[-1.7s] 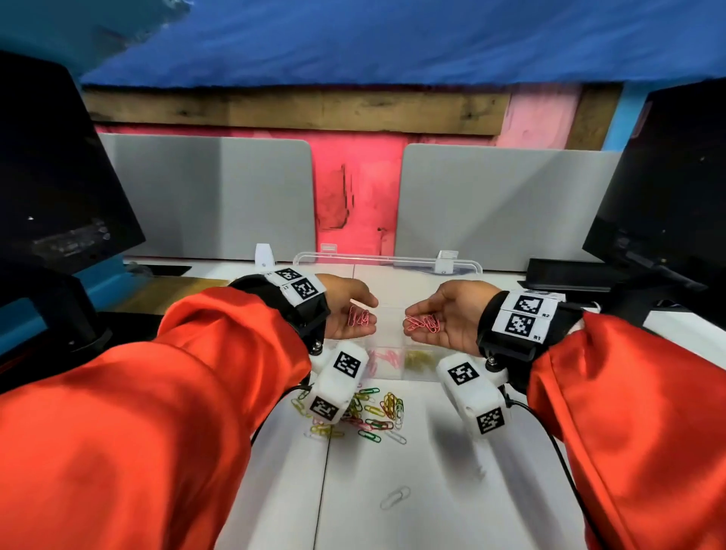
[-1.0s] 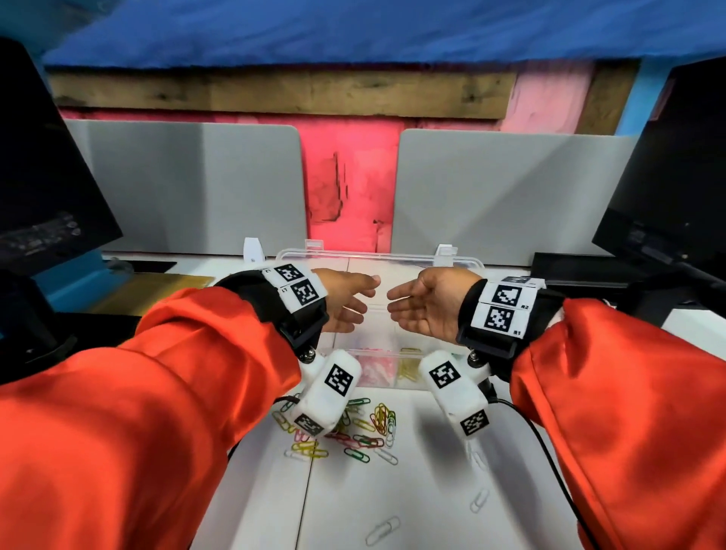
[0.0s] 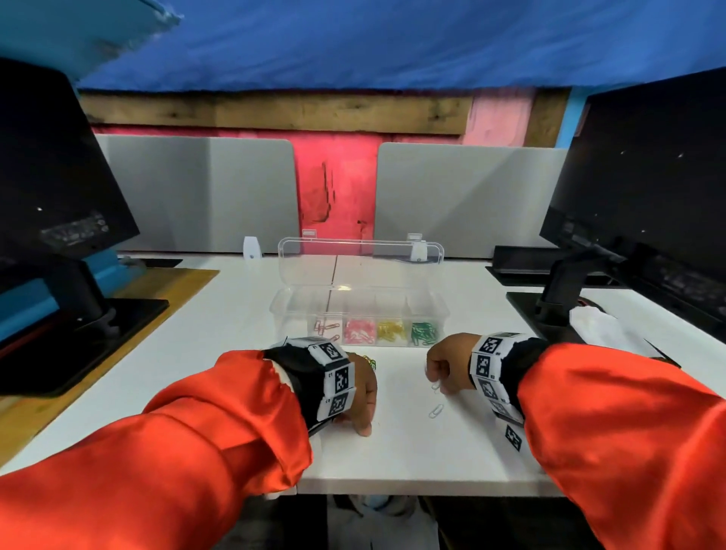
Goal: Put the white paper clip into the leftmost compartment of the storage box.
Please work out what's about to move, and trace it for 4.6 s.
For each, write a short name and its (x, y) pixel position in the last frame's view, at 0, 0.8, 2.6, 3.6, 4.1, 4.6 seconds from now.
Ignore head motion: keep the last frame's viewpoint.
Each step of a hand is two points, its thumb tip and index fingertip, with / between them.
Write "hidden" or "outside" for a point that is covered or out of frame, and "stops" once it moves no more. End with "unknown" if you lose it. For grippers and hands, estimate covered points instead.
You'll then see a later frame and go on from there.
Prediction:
left hand: (367, 429)/(368, 421) (366, 368)/(365, 361) (365, 369)/(366, 371) (295, 378)/(297, 371) (302, 388)/(308, 380) (301, 391)/(301, 382)
right hand: (441, 386)/(428, 375) (447, 391)/(448, 384) (441, 367)/(445, 358) (384, 367)/(368, 366) (375, 376)/(368, 372) (369, 382)/(365, 378)

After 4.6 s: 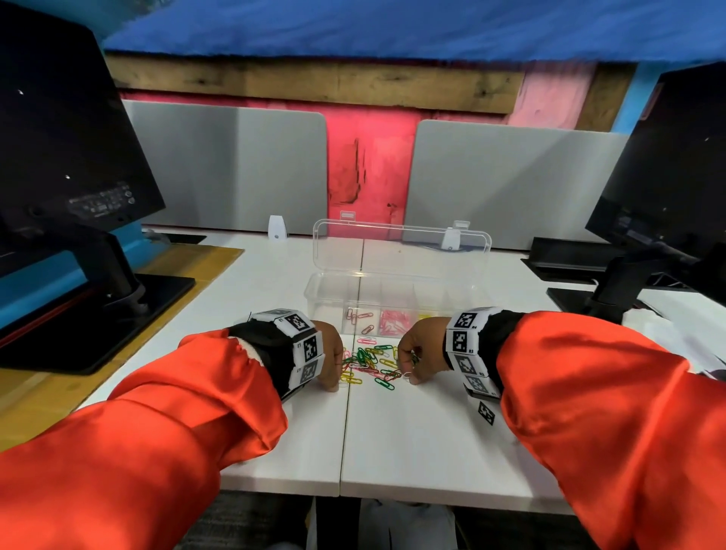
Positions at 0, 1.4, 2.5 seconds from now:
left hand: (337, 383)/(335, 373) (379, 275)/(395, 276) (324, 232)/(328, 251)
right hand: (409, 378)/(403, 373) (521, 328)/(485, 318) (355, 268)/(327, 264)

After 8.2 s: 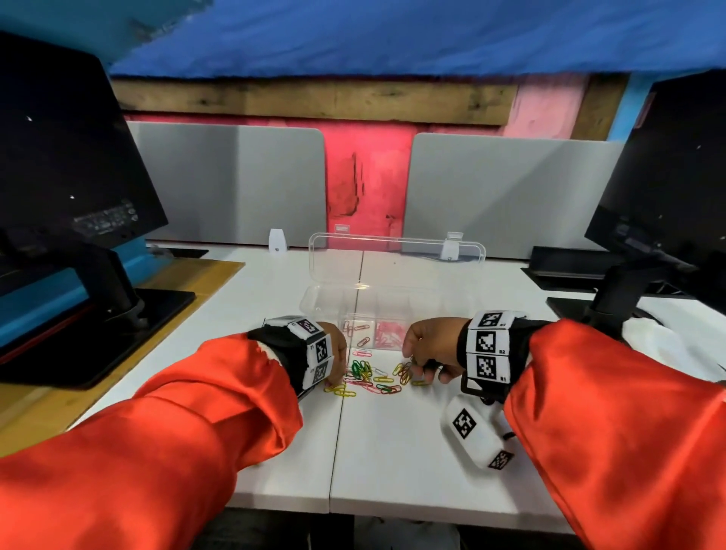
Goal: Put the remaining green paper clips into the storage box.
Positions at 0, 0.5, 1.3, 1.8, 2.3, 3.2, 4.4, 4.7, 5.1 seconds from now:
left hand: (338, 383)/(339, 376) (342, 354)/(343, 357) (322, 330)/(330, 333) (347, 351)/(348, 355) (356, 372)/(360, 363) (315, 343)/(316, 347) unknown
right hand: (425, 359)/(411, 362) (387, 383)/(397, 370) (389, 399)/(387, 391) (397, 391)/(386, 391) (408, 410)/(413, 405) (414, 351)/(402, 360) (368, 372)/(373, 363) (374, 378)/(380, 367) (393, 372)/(391, 364)

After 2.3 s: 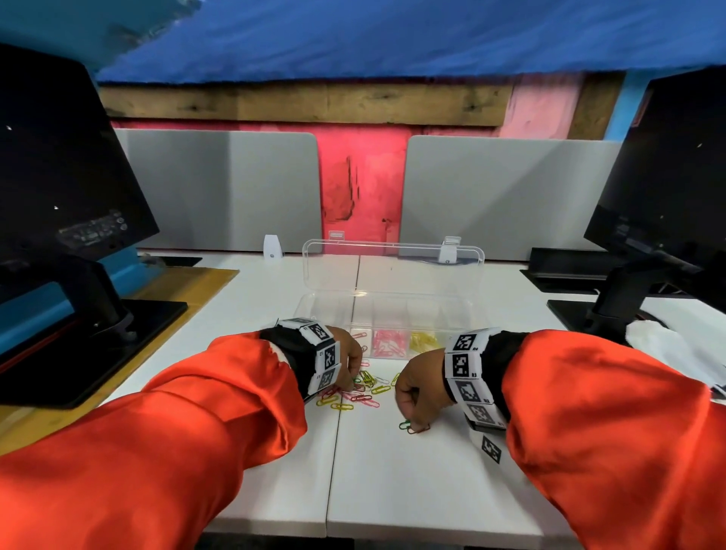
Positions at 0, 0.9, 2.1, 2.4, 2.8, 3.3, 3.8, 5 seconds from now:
bunch of green paper clips: hidden hidden hidden hidden hidden (441, 376) (458, 379) (505, 335)
left hand: (354, 383)/(357, 374) (310, 354)/(311, 359) unknown
right hand: (408, 423)/(413, 418) (413, 360)/(400, 370) (366, 383)/(371, 373) (372, 389)/(377, 378) (391, 382)/(389, 375) (416, 375)/(421, 379) (433, 368)/(438, 376) (525, 346)/(491, 325)

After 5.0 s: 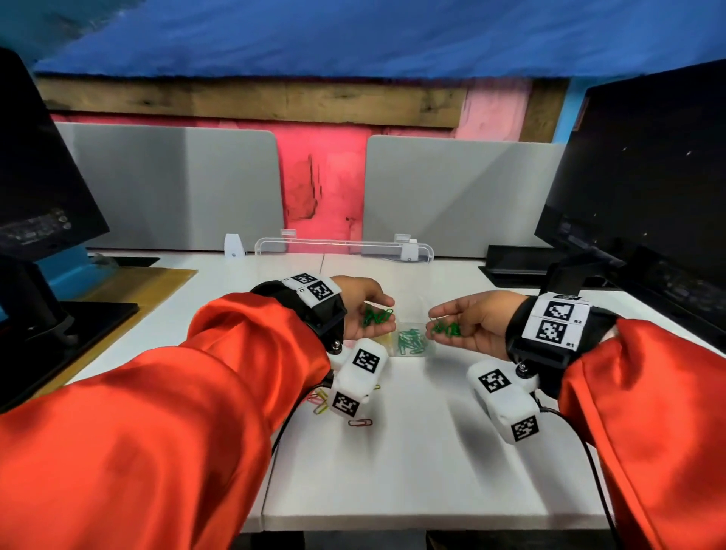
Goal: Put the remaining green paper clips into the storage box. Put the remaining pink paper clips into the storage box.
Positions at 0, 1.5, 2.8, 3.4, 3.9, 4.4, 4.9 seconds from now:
left hand: (385, 305)/(392, 309) (268, 370)/(276, 374) (276, 352)/(289, 348) (294, 369)/(298, 373) (306, 401)/(306, 392) (298, 367)/(290, 367) (215, 332)/(248, 328)
right hand: (465, 338)/(432, 319) (389, 359)/(371, 361) (373, 349)/(351, 358) (364, 388)/(368, 385) (355, 401)/(367, 397) (358, 393)/(363, 390) (387, 373)/(363, 386)

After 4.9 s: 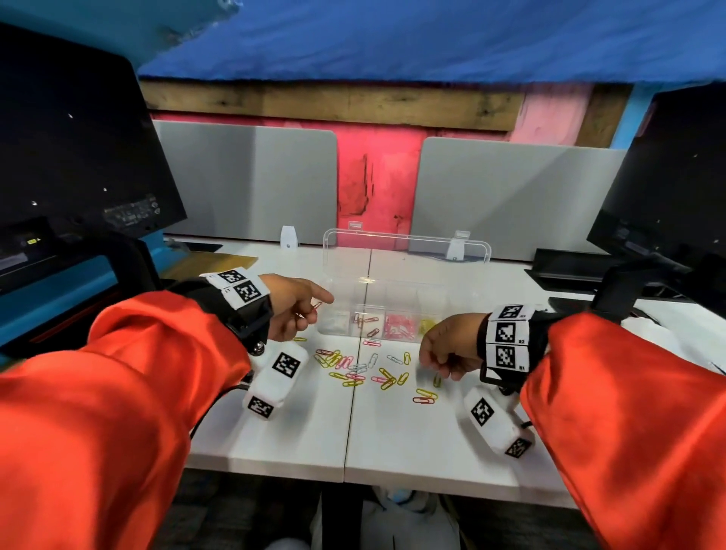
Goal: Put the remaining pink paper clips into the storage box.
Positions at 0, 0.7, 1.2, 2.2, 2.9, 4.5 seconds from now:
bunch of red paper clips: hidden hidden hidden (370, 296) (365, 321) (365, 321)
left hand: (296, 308)/(326, 307) (329, 335)/(330, 328) (325, 351)/(326, 343) (383, 255)/(377, 276) (337, 327)/(341, 327) (318, 318)/(312, 313)
right hand: (447, 358)/(427, 366) (422, 403)/(420, 395) (420, 365)/(423, 360) (387, 275)/(380, 274) (403, 311)/(386, 314) (390, 340)/(374, 324)

